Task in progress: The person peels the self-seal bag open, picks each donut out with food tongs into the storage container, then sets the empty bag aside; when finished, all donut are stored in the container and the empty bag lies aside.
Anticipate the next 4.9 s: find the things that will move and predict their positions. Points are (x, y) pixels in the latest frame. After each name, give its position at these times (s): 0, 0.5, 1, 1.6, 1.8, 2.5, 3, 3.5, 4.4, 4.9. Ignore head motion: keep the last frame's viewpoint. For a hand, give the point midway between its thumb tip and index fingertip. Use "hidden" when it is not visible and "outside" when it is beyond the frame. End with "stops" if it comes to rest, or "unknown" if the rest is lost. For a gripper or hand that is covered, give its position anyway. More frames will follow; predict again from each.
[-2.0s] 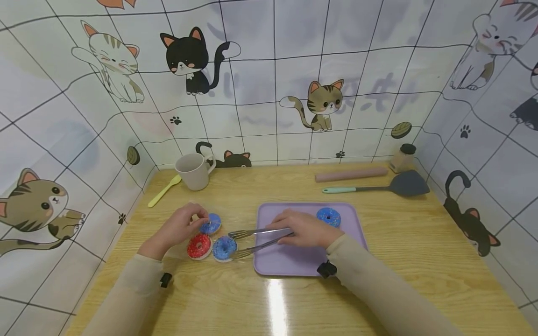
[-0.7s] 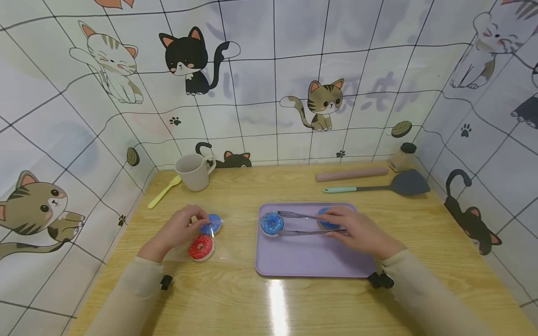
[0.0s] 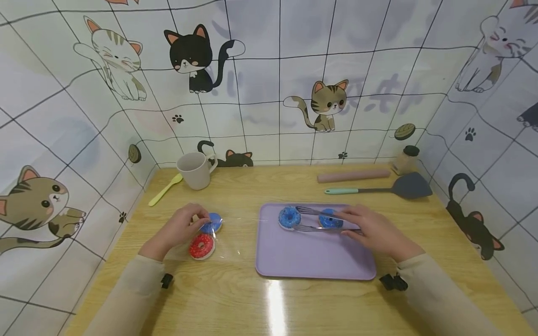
metal food tongs: (327, 220) (328, 222) (310, 224) (278, 233) (274, 235) (261, 235) (244, 242) (239, 242) (259, 239) (286, 238)
red sprinkled donut: (202, 246) (202, 246) (202, 246) (202, 246) (202, 246) (202, 246) (202, 246) (203, 246) (222, 242) (245, 237)
right hand: (342, 225) (342, 225) (323, 227) (293, 235) (289, 236) (275, 236) (258, 242) (253, 241) (273, 240) (299, 239)

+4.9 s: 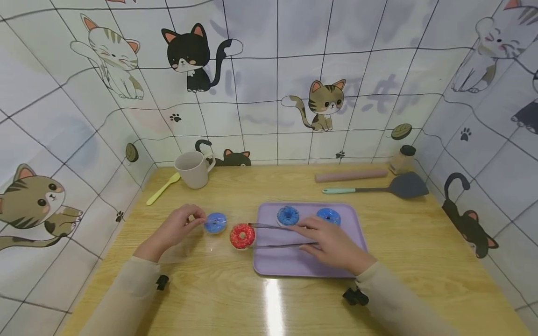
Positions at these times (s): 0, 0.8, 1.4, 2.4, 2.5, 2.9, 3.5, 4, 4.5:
metal food tongs: (283, 237) (334, 237) (366, 241) (379, 247) (379, 246) (356, 237) (312, 229) (278, 231) (261, 231)
red sprinkled donut: (242, 236) (288, 231) (315, 235) (331, 243) stops
right hand: (297, 238) (349, 240) (381, 242) (394, 249) (394, 248) (369, 239) (327, 234) (293, 234) (273, 232)

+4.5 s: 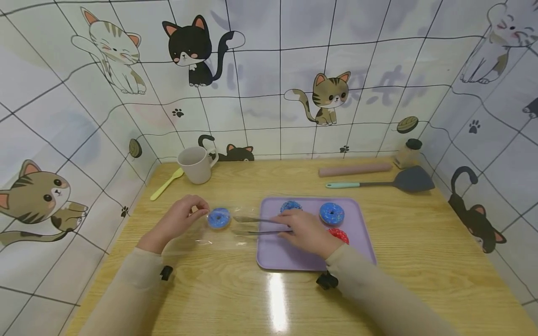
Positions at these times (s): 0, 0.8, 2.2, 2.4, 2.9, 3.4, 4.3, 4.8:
metal food tongs: (265, 227) (253, 221) (269, 225) (276, 225) (298, 233) (322, 236) (336, 245) (337, 246)
blue donut with tan base: (219, 218) (219, 218) (232, 224) (241, 224) (259, 228) (280, 230) (293, 240) (295, 241)
right hand: (277, 227) (265, 222) (278, 226) (288, 228) (311, 235) (331, 240) (348, 249) (349, 248)

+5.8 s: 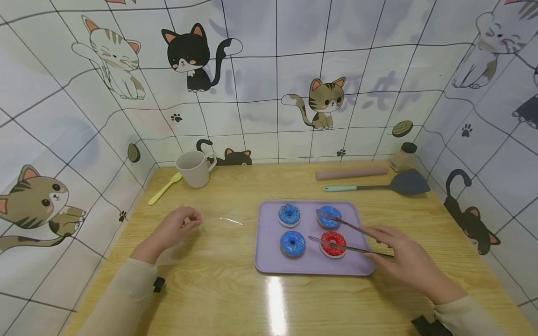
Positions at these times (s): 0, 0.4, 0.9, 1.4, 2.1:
metal food tongs: (353, 238) (375, 232) (398, 224) (414, 224) (412, 227)
left hand: (204, 223) (199, 223) stops
right hand: (366, 243) (388, 236) (411, 233) (426, 231) (428, 237)

